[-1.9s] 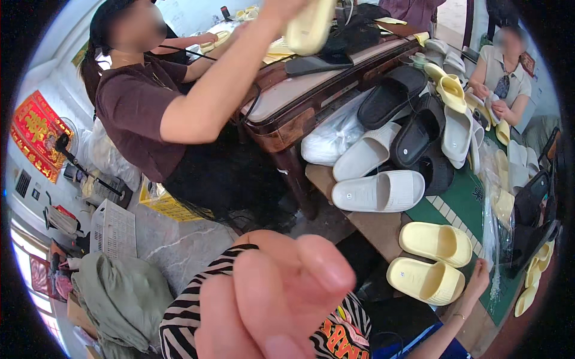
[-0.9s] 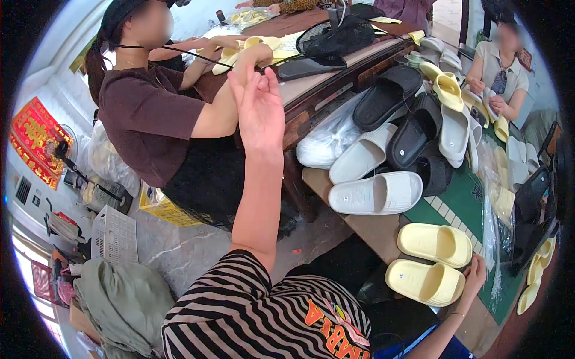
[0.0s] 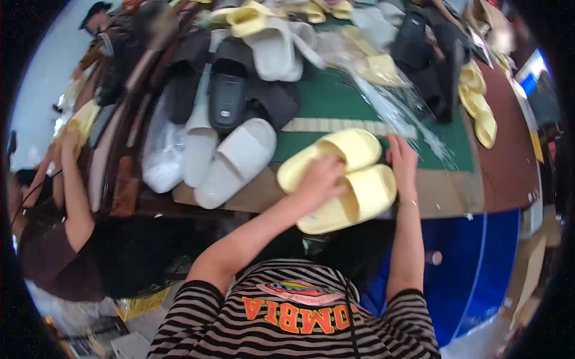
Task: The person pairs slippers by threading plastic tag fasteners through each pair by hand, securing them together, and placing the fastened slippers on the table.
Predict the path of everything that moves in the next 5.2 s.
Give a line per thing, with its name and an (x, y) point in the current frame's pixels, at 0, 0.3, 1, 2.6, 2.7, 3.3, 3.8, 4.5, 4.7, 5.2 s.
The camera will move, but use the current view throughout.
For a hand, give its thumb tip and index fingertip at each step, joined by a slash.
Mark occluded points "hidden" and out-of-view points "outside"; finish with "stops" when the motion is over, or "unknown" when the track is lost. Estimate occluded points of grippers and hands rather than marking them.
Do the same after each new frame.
pair of yellow slippers: (340, 180) (339, 171) (192, 139) (184, 143) stops
black slipper: hidden hidden hidden (490, 68) (487, 62) (297, 161) (315, 157) (311, 157) (310, 158) (309, 162)
black slipper: hidden hidden hidden (509, 82) (504, 79) (373, 181) (375, 200) (326, 214) (323, 210) (330, 206)
left hand: (343, 188)/(342, 167) (340, 174)/(345, 162) (192, 138)/(178, 129) (296, 187)/(293, 178) (304, 188)/(301, 179) (292, 194)/(292, 177) (289, 183)/(281, 164) (336, 171)/(335, 151) (325, 177)/(330, 156) (327, 185)/(328, 166)
right hand: (392, 138)/(387, 137) (405, 136)/(395, 134) (406, 137)/(401, 130) unknown

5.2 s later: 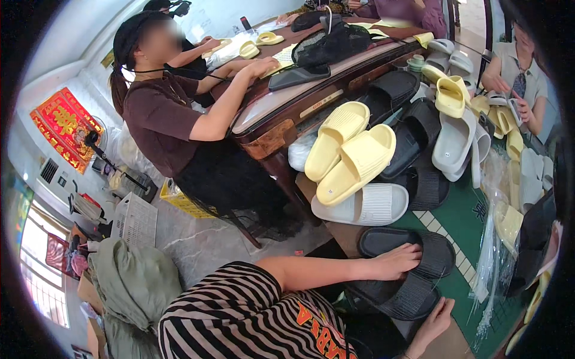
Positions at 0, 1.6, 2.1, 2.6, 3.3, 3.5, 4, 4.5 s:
black slipper: (408, 250) (412, 250) (424, 251) stops
black slipper: (394, 294) (381, 294) stops
clear plastic tag fastener: hidden hidden hidden (412, 296) (373, 272) (362, 264) (372, 290) (397, 301)
left hand: (401, 277)/(416, 264) (404, 277)/(416, 268) (414, 276)/(425, 271) (389, 316)/(398, 305) (358, 265)/(355, 263) (358, 264)/(357, 263) (369, 280)/(368, 279) (394, 286)/(395, 284)
right hand: (444, 299)/(443, 306) (461, 310)/(466, 300) unknown

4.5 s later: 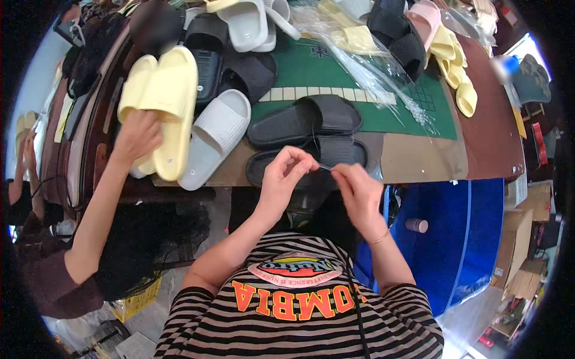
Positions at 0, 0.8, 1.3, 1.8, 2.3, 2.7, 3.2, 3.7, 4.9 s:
black slipper: (305, 121) (305, 121) (305, 121) (305, 121) (310, 112) (303, 119) (304, 115) (307, 119) (223, 85)
black slipper: (310, 163) (322, 161) (317, 160) (318, 164) (318, 164) (318, 164) (318, 164) (318, 164) (287, 125)
clear plastic tag fastener: (325, 168) (345, 155) (344, 155) (304, 134) (335, 95) (339, 101) (346, 103) (361, 110) hidden
left hand: (306, 161)/(306, 160) (302, 153)/(306, 151) (300, 150)/(305, 147) (241, 116)/(248, 117) (307, 105)/(312, 107) (317, 107)/(318, 107) (321, 101)/(321, 105) (325, 111)/(327, 109) (249, 121)/(247, 92)
right hand: (339, 174)/(341, 168) (352, 162)/(352, 159) (351, 162)/(352, 160) (418, 156)/(413, 158) (346, 91)/(345, 94) (347, 103)/(347, 106) (349, 102)/(348, 104) (392, 98)/(387, 97) (449, 144)/(450, 141)

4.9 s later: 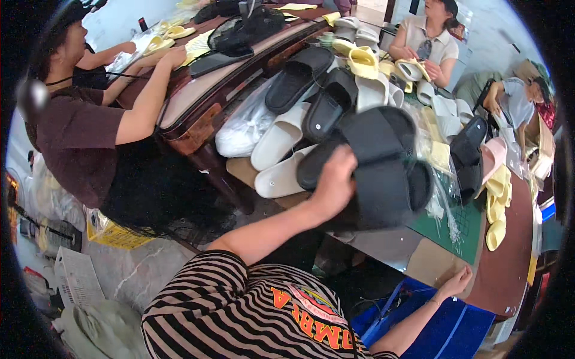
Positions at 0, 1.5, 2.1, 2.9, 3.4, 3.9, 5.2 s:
black slipper: (359, 144) (183, 49) stops
black slipper: (376, 195) (303, 140) (301, 131) stops
black slipper: (469, 139) (469, 139) (469, 139) (469, 139) (469, 139) (469, 139) (487, 155)
black slipper: (469, 180) (469, 180) (469, 180) (469, 180) (469, 180) (469, 180) (429, 218)
left hand: (348, 176)/(361, 156) (296, 183)/(283, 158) (206, 114)/(240, 86) (270, 88)/(304, 76) (235, 59)/(283, 26) (371, 183)/(373, 176) (402, 206)/(406, 190)
right hand: (465, 268)/(467, 266) (463, 266)/(464, 264) (463, 266)/(465, 263) (462, 263)/(464, 262) (464, 257)/(465, 255) (472, 238)/(474, 238) (519, 197)/(516, 194)

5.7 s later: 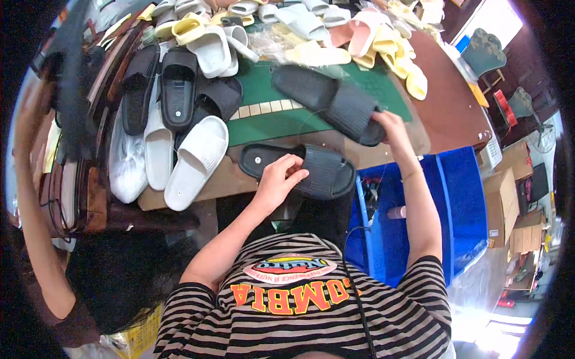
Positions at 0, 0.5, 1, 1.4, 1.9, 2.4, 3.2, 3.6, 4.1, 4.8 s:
black slipper: (331, 103) (305, 134) (279, 137) (281, 138) (273, 137) stops
black slipper: (299, 171) (290, 174) (308, 171) (308, 172) (291, 170) (279, 177) (284, 174) (271, 177) (290, 174) (294, 175)
clear plastic tag fastener: hidden hidden hidden (343, 123) (314, 127) (301, 168) (313, 152) (331, 159) (386, 154) (261, 140)
left hand: (307, 172)/(299, 166) (292, 150)/(305, 125) (296, 151)/(292, 141) (296, 168)/(286, 138) (283, 157)/(279, 144) (288, 166)/(290, 166) (290, 168)/(292, 165) (272, 168)/(272, 160) (295, 161)/(293, 161) (205, 122)/(211, 120)
right hand: (375, 114)/(372, 121) (346, 132)/(346, 126) (343, 154)/(346, 148) (352, 125)/(353, 124) (326, 135)/(323, 121) (314, 168)/(313, 166) (321, 158)/(321, 162) (365, 154)/(365, 155) (431, 150)/(426, 146) (310, 118)/(309, 120)

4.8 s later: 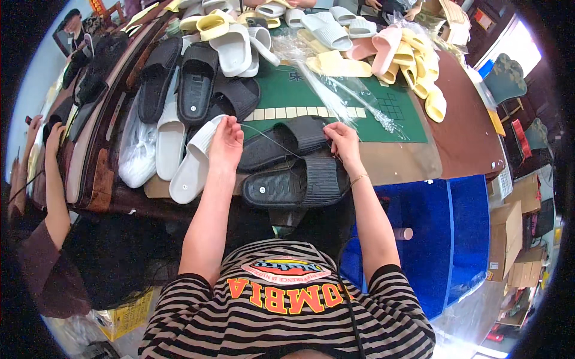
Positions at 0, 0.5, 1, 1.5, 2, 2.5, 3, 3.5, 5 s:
black slipper: (283, 142) (283, 146) (282, 144) (282, 143) (286, 146) (288, 145) (288, 145) (287, 143) (150, 106)
black slipper: (296, 184) (296, 184) (296, 184) (296, 184) (296, 184) (296, 184) (296, 184) (296, 184) (181, 122)
clear plastic tag fastener: (274, 144) (313, 132) (312, 122) (327, 126) (343, 138) (345, 137) (353, 140) hidden hidden
left hand: (222, 118)/(227, 117) (287, 141)/(288, 140) (289, 137)/(289, 137) (289, 141)/(294, 142) (309, 137)/(307, 136) (338, 141)/(336, 142) (338, 142)/(337, 143) (315, 121)/(317, 114) (154, 134)/(149, 119)
right hand: (327, 129)/(325, 130) (322, 135)/(319, 131) (322, 133)/(316, 132) (336, 119)/(333, 120) (363, 131)/(361, 131) (355, 134)/(349, 132) (376, 133)/(370, 132) (474, 188)/(470, 181) (352, 151)/(348, 146)

